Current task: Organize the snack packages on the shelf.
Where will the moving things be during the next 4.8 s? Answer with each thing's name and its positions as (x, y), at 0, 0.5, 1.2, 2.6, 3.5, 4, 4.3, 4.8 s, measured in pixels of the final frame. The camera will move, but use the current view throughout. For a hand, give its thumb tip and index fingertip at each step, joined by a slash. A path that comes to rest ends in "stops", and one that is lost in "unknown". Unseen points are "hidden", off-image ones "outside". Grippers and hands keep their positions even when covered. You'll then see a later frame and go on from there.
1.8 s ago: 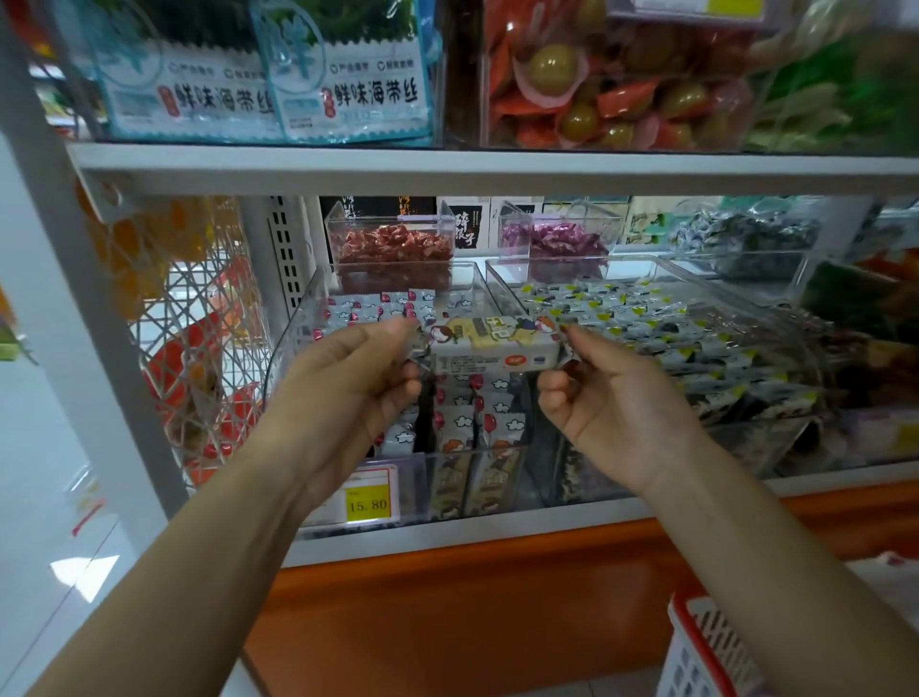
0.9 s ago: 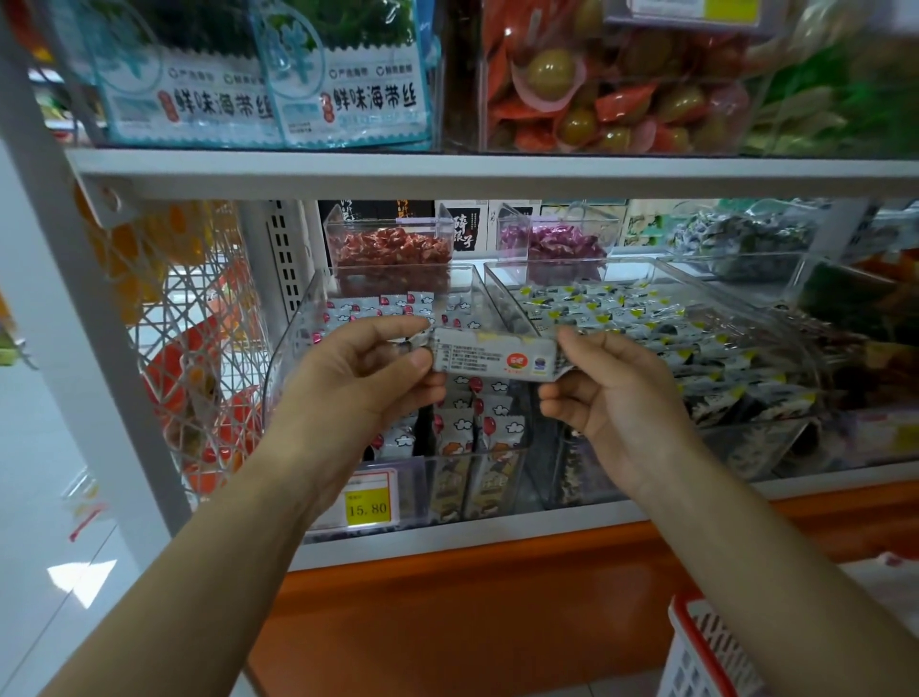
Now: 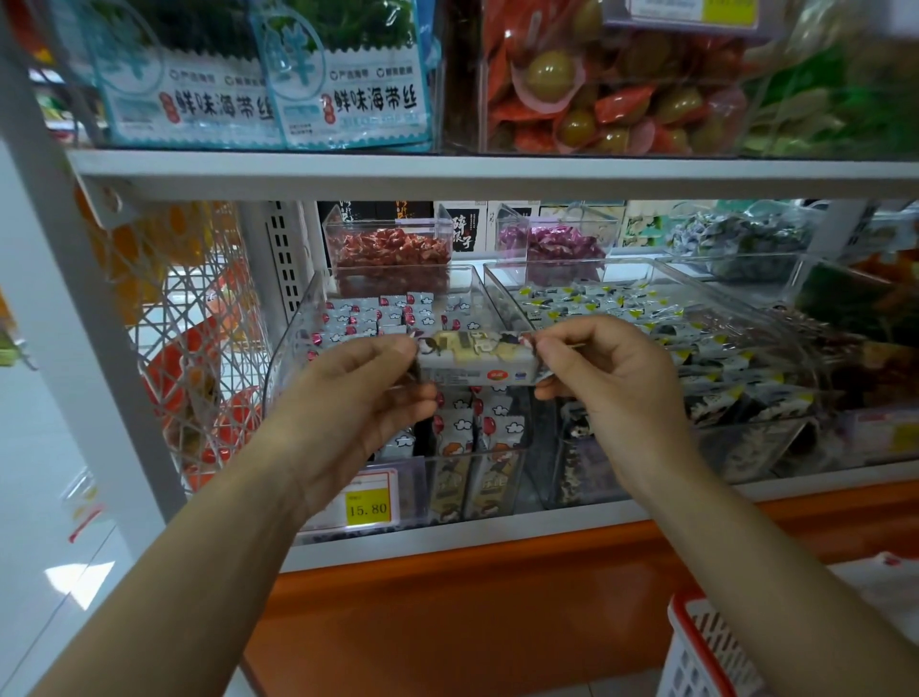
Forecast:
white and yellow cartoon snack packet: (477, 358) (488, 355) (482, 346) (493, 381) (504, 297) (420, 284) (389, 319) hidden
left hand: (414, 343)/(432, 351) (428, 354)/(438, 327) (411, 348)/(435, 315) (464, 365)/(472, 339) (396, 315)/(388, 321) (409, 348)/(396, 351) (397, 353)/(387, 333) (396, 352)/(385, 338)
right hand: (543, 341)/(536, 336) (549, 337)/(535, 335) (553, 340)/(542, 344) (515, 350)/(515, 365) (516, 282)/(524, 265) (409, 268)/(426, 244) (374, 311)/(382, 307) (381, 305)/(384, 300)

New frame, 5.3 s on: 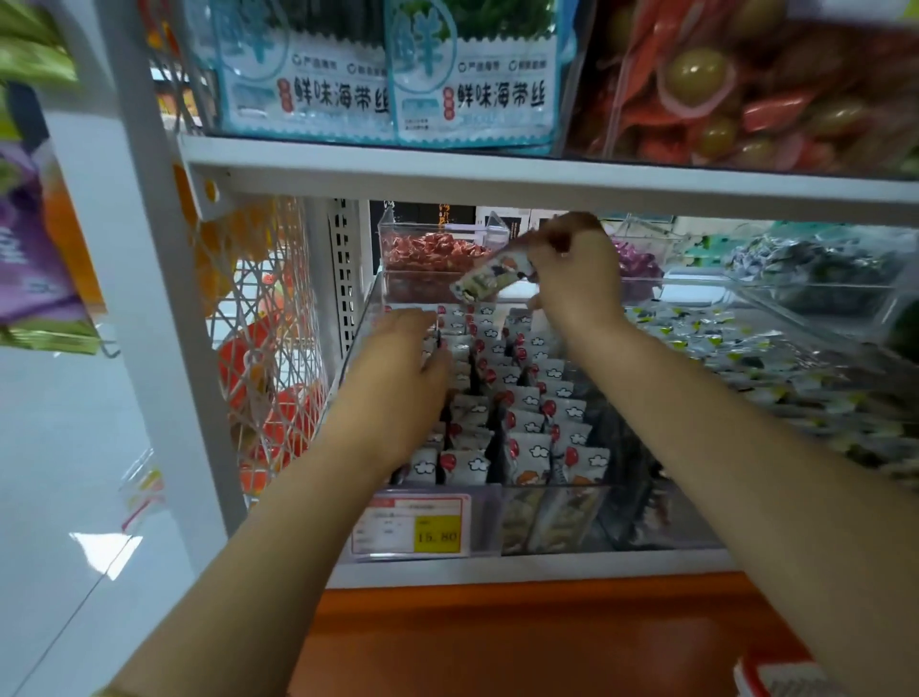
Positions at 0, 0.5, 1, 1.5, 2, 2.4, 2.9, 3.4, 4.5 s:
white and yellow cartoon snack packet: (495, 273) (575, 377) (576, 377) (581, 375) (588, 384) (599, 383) (581, 382) (580, 392) (575, 341)
left hand: (442, 334)/(440, 302) (492, 363)/(508, 385) (481, 358)/(505, 363) (523, 365)/(516, 334) (522, 370)/(516, 362) (533, 373)/(511, 373) (500, 360)/(492, 370) (516, 373)/(532, 380) (469, 309)/(484, 303)
right hand: (541, 232)/(536, 236) (655, 361)/(644, 368) (661, 366)/(643, 375) (652, 363)/(647, 376) (650, 364)/(637, 383) (672, 356)/(659, 387) (661, 358)/(647, 368) (636, 379)/(655, 383) (624, 297)/(615, 327)

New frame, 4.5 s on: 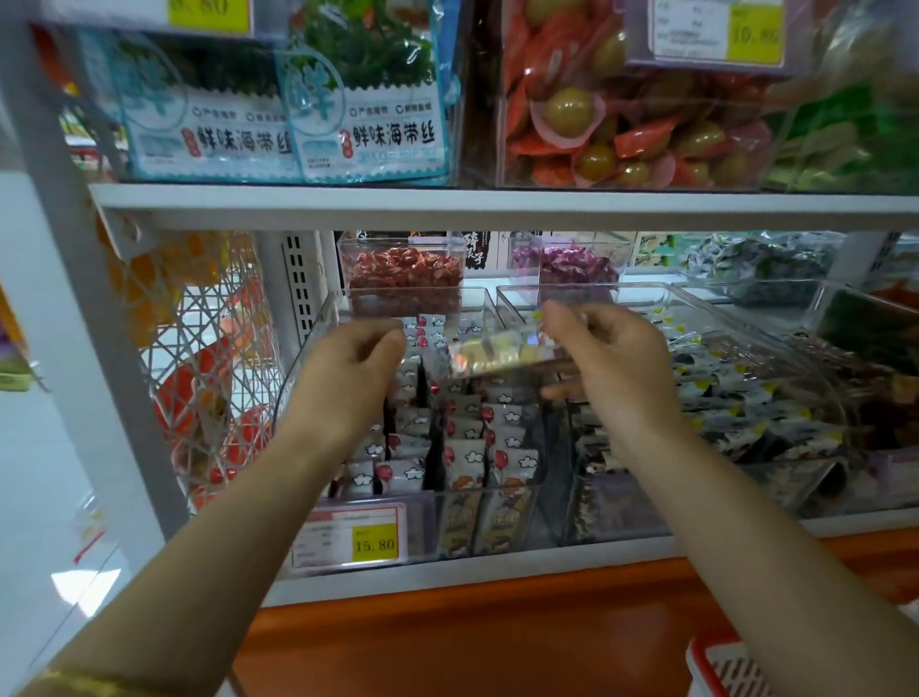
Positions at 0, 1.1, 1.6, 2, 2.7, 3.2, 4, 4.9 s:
white and yellow cartoon snack packet: (503, 351) (408, 313) hidden hidden hidden hidden hidden hidden
white and yellow cartoon snack packet: hidden hidden hidden (403, 310) (483, 396) (484, 397) (474, 399) (502, 394)
left hand: (401, 326)/(418, 319) (426, 365)/(406, 365) (415, 372)/(390, 354) (418, 366)/(393, 348) (412, 379)/(425, 382) (403, 388)/(422, 387) (397, 368)/(418, 394) (431, 416)/(444, 378)
right hand: (544, 307)/(538, 336) (395, 287)/(408, 273) (403, 298)/(400, 303) (405, 280)/(409, 290) (553, 377)/(541, 387) (555, 388)/(545, 380) (552, 381)/(549, 408) (571, 387)/(568, 377)

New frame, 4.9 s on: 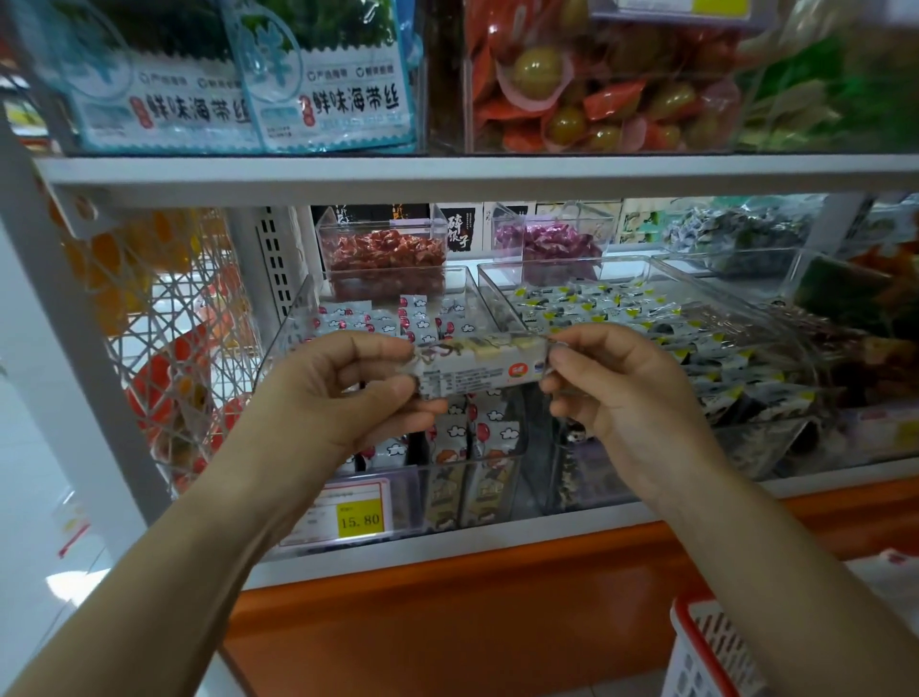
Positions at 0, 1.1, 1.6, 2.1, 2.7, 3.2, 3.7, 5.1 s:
white and yellow cartoon snack packet: (480, 365) (491, 396) (489, 398) (473, 353) (399, 264) (385, 318) hidden hidden
left hand: (408, 388)/(420, 351) (423, 408)/(453, 358) (431, 378)/(453, 364) (379, 316)/(410, 337) (407, 358)/(405, 335) (407, 369)/(400, 347) (405, 369)/(404, 333) (412, 354)/(431, 361)
right hand: (548, 357)/(544, 346) (535, 357)/(538, 377) (518, 356)/(527, 378) (511, 355)/(504, 324) (400, 243)/(407, 227) (377, 294)/(376, 294) (459, 314)/(431, 315) (559, 327)/(550, 350)

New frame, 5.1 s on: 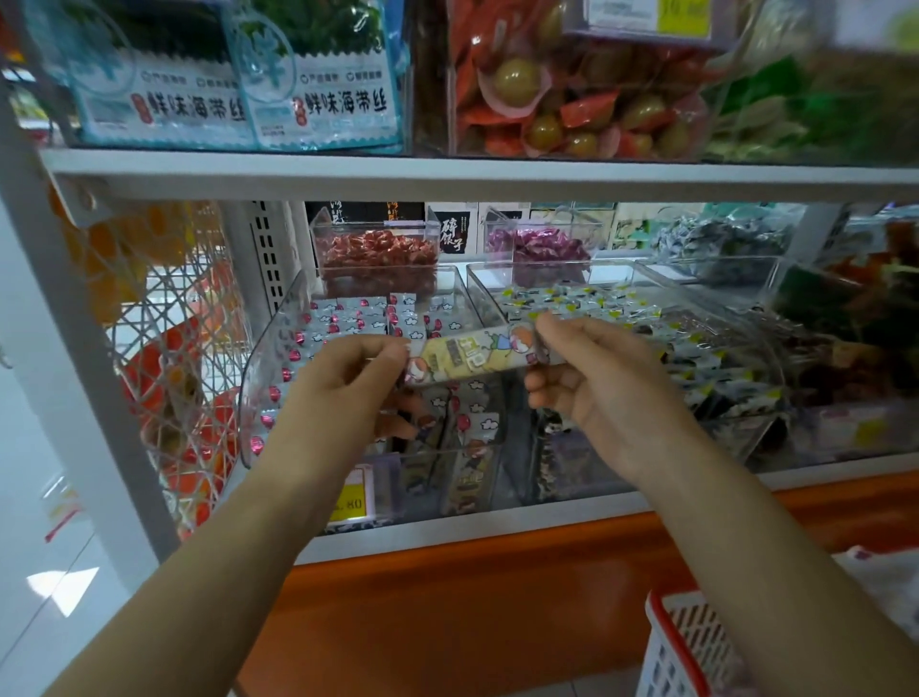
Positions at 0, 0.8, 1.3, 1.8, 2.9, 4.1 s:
white and yellow cartoon snack packet: (472, 354) (459, 349) (477, 349) (477, 353) (452, 349) (484, 368)
left hand: (395, 345)/(414, 353) (376, 345)/(391, 341) (416, 358)/(418, 364) (406, 352)/(414, 354) (377, 336)/(380, 350) (423, 377)/(430, 344)
right hand: (535, 322)/(527, 344) (532, 329)/(517, 327) (540, 329)/(533, 349) (543, 328)/(523, 350) (524, 348)/(508, 333) (544, 346)/(561, 360)

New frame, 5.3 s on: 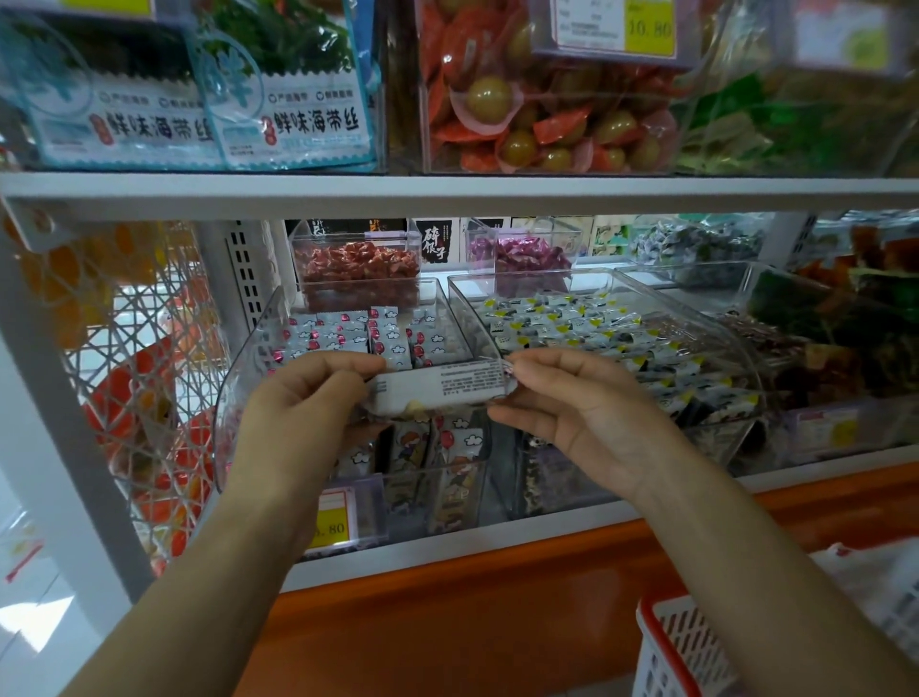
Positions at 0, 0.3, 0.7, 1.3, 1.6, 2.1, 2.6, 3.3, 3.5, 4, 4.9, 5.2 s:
white and yellow cartoon snack packet: (438, 388) (454, 387) (444, 376) (462, 371) (448, 369) (416, 431) (407, 420) hidden hidden hidden hidden hidden
white and yellow cartoon snack packet: hidden hidden hidden hidden hidden hidden hidden (411, 391) (426, 365) (434, 362) (439, 369) (443, 365)
left hand: (360, 376)/(389, 363) (376, 376)/(398, 360) (368, 371)/(387, 346) (384, 378)/(406, 345) (343, 360)/(371, 332) (363, 427)/(386, 399) (356, 412)/(381, 393) (349, 374)/(365, 342) (357, 365)/(362, 328) (365, 353)/(381, 365) (375, 359)/(392, 353) (391, 376)/(389, 347)
right hand: (515, 376)/(504, 373) (518, 367)/(515, 371) (522, 374)/(513, 364) (537, 346)/(530, 347) (510, 347)/(505, 338) (383, 424)/(404, 390) (413, 394)/(386, 385) (413, 341)/(420, 344) (469, 311)/(473, 323) (492, 327)/(485, 341) (497, 333)/(500, 356) (500, 346)/(499, 353)

